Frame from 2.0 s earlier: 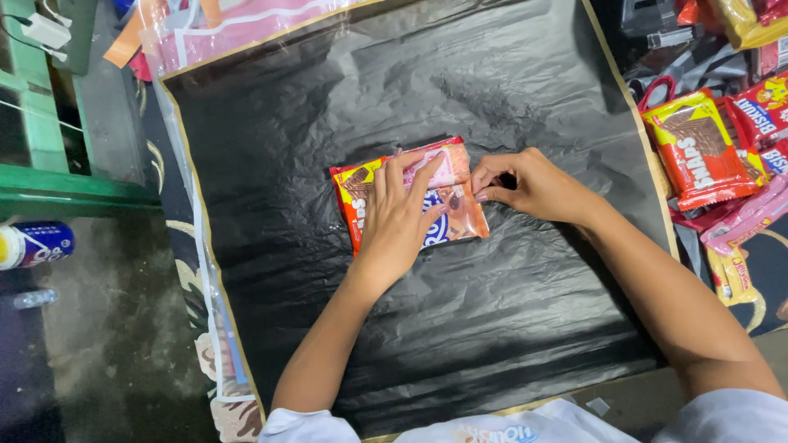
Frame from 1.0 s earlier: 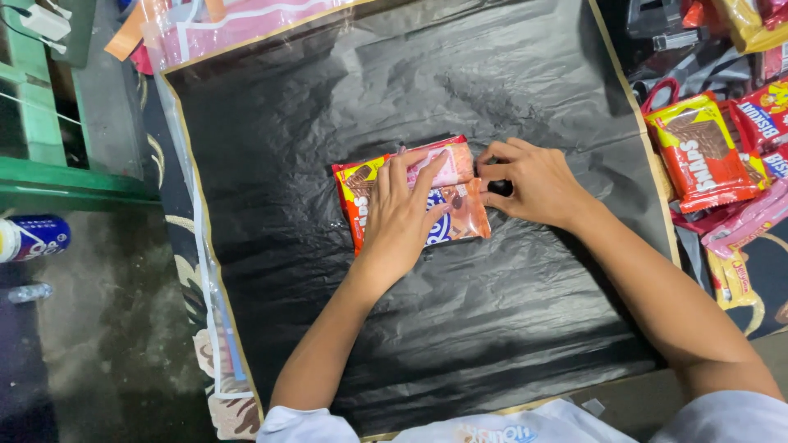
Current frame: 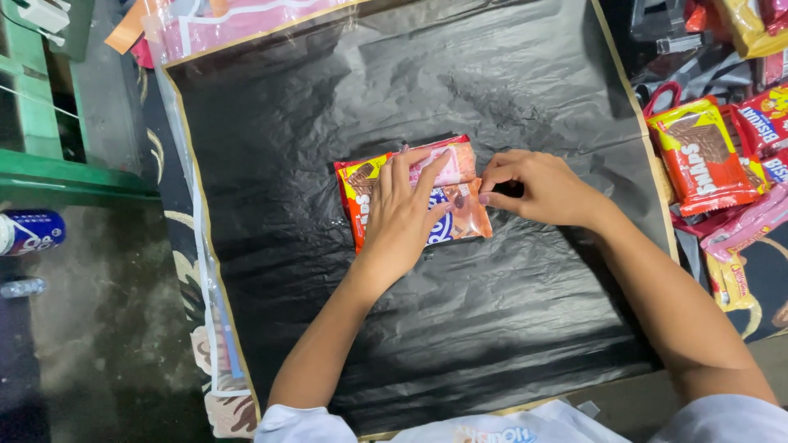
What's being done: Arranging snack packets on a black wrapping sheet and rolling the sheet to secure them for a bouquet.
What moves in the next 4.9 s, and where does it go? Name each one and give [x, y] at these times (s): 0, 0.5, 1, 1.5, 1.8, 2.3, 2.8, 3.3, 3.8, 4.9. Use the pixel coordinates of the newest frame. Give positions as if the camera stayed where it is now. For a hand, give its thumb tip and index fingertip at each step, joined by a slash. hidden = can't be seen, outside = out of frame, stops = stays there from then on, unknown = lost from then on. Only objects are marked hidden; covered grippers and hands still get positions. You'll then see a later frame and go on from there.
black wrapping sheet with gold border: [422, 257] [422, 257] [422, 257] [422, 257] [422, 257] [422, 257] [422, 257] [422, 257] [427, 263] [427, 238]
left hand: [448, 204]/[447, 154] [446, 204]/[445, 154] [446, 204]/[445, 154] [445, 204]/[446, 154] [447, 204]/[441, 155] [430, 187]/[436, 162] [408, 265]/[394, 149] [403, 263]/[383, 157] [336, 165]/[321, 136] [317, 216]/[298, 180]
right hand: [485, 199]/[488, 199] [471, 201]/[488, 192] [479, 194]/[478, 195] [487, 193]/[480, 188] [480, 199]/[482, 187] [484, 186]/[481, 177] [466, 207]/[466, 167] [451, 245]/[436, 191] [485, 155]/[480, 117] [524, 156]/[528, 111]

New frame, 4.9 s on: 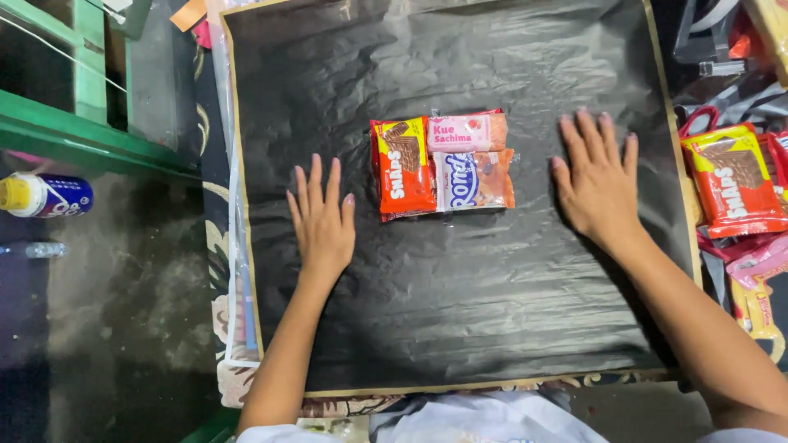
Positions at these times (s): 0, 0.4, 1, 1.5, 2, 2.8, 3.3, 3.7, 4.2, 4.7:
black wrapping sheet with gold border: [453, 226] [454, 238] stops
left hand: [349, 197]/[335, 160] [397, 269]/[374, 228] [469, 353]/[470, 321] [478, 399]/[469, 367] [431, 332]/[410, 330] [413, 325]/[434, 325] [460, 347]/[461, 333] [428, 317]/[418, 298] [431, 322]/[436, 304] [463, 342]/[462, 323]
right hand: [556, 160]/[564, 118] [525, 257]/[531, 209] [469, 400]/[470, 317] [490, 374]/[504, 369] [515, 318]/[532, 317] [531, 320]/[510, 314] [481, 351]/[486, 338] [519, 308]/[529, 303] [521, 310]/[511, 310] [472, 342]/[478, 339]

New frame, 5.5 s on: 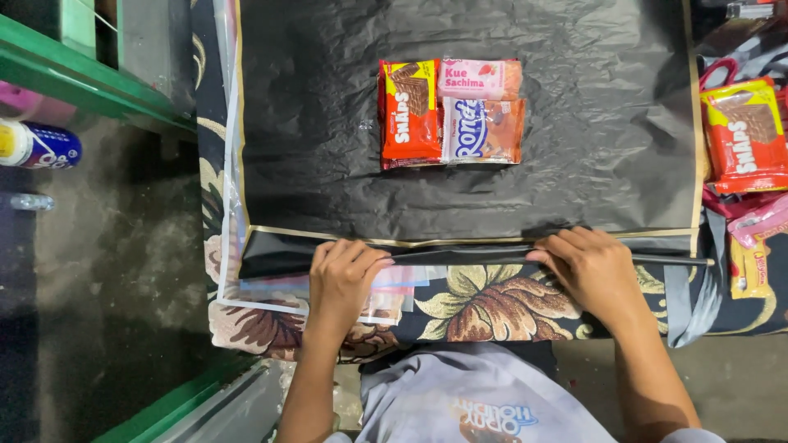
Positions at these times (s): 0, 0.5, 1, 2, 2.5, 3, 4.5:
left hand: [390, 261]/[383, 262] [342, 252]/[332, 251] [378, 260]/[405, 247] [447, 258]/[442, 249] [402, 250]/[387, 246] [350, 241]/[339, 244] [392, 258]/[393, 226]
right hand: [532, 252]/[543, 255] [554, 241]/[571, 241] [559, 243]/[545, 237] [493, 302]/[487, 263] [509, 246]/[525, 246] [540, 244]/[542, 243] [526, 255]/[546, 238]

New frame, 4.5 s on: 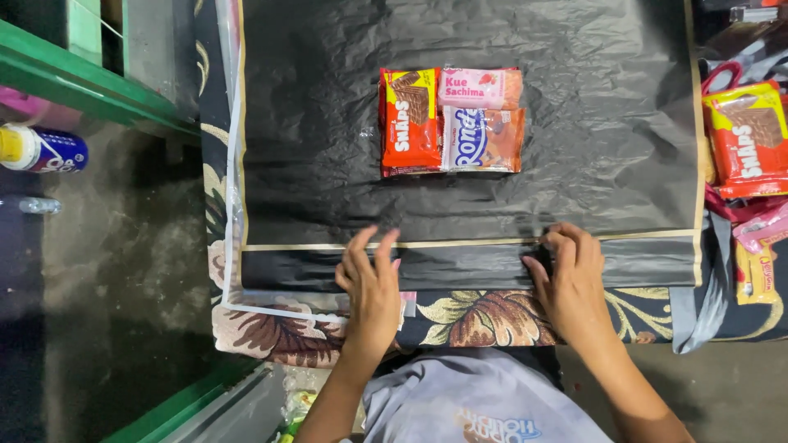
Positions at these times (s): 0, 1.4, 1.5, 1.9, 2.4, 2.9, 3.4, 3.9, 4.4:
left hand: [393, 263]/[393, 231] [347, 259]/[338, 259] [338, 257]/[332, 255] [376, 245]/[379, 238] [405, 245]/[402, 249] [428, 239]/[419, 234] [399, 242]/[388, 245] [398, 243]/[381, 245] [399, 256]/[404, 259]
right hand: [527, 259]/[547, 242] [526, 253]/[551, 254] [523, 252]/[547, 253] [523, 250]/[540, 249] [524, 250]/[541, 252] [522, 247]/[540, 249] [526, 244]/[544, 244] [525, 245]/[543, 245] [520, 257]/[518, 255]

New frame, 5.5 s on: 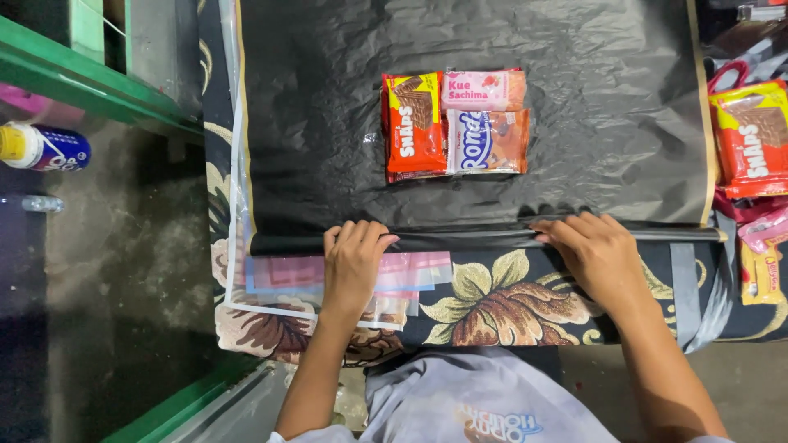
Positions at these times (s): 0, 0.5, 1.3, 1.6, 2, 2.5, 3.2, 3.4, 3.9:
left hand: [396, 240]/[383, 239] [396, 250]/[405, 239] [413, 228]/[403, 231] [415, 216]/[409, 211] [423, 230]/[410, 217] [399, 200]/[391, 196] [410, 215]/[393, 199] [406, 205]/[394, 199] [402, 197]/[398, 201]
right hand: [541, 234]/[538, 228] [545, 244]/[527, 230] [533, 226]/[533, 214] [531, 208]/[532, 210] [520, 224]/[525, 210] [548, 188]/[551, 183] [522, 204]/[527, 184] [523, 193]/[528, 189] [531, 178]/[534, 171]

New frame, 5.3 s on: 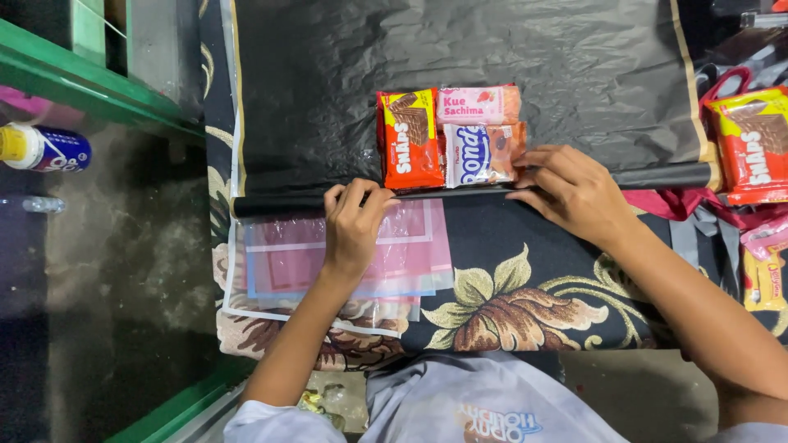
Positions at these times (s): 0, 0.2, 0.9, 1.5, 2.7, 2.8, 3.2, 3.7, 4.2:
black wrapping sheet with gold border: [465, 193] [466, 193] [466, 196] [484, 200] [484, 200] [486, 200] [466, 204] stops
left hand: [396, 198]/[389, 201] [397, 200]/[389, 201] [461, 202]/[455, 196] [509, 176]/[503, 138] [495, 182]/[492, 157] [480, 201]/[476, 185] [397, 425]/[443, 424] [444, 258]/[440, 222] [419, 265]/[404, 259]
right hand: [506, 184]/[523, 181] [514, 187]/[535, 182] [534, 148]/[535, 149] [529, 144]/[529, 148] [525, 186]/[524, 174] [514, 213]/[520, 193] [509, 224]/[515, 202] [517, 268]/[516, 242] [514, 258]/[526, 252]

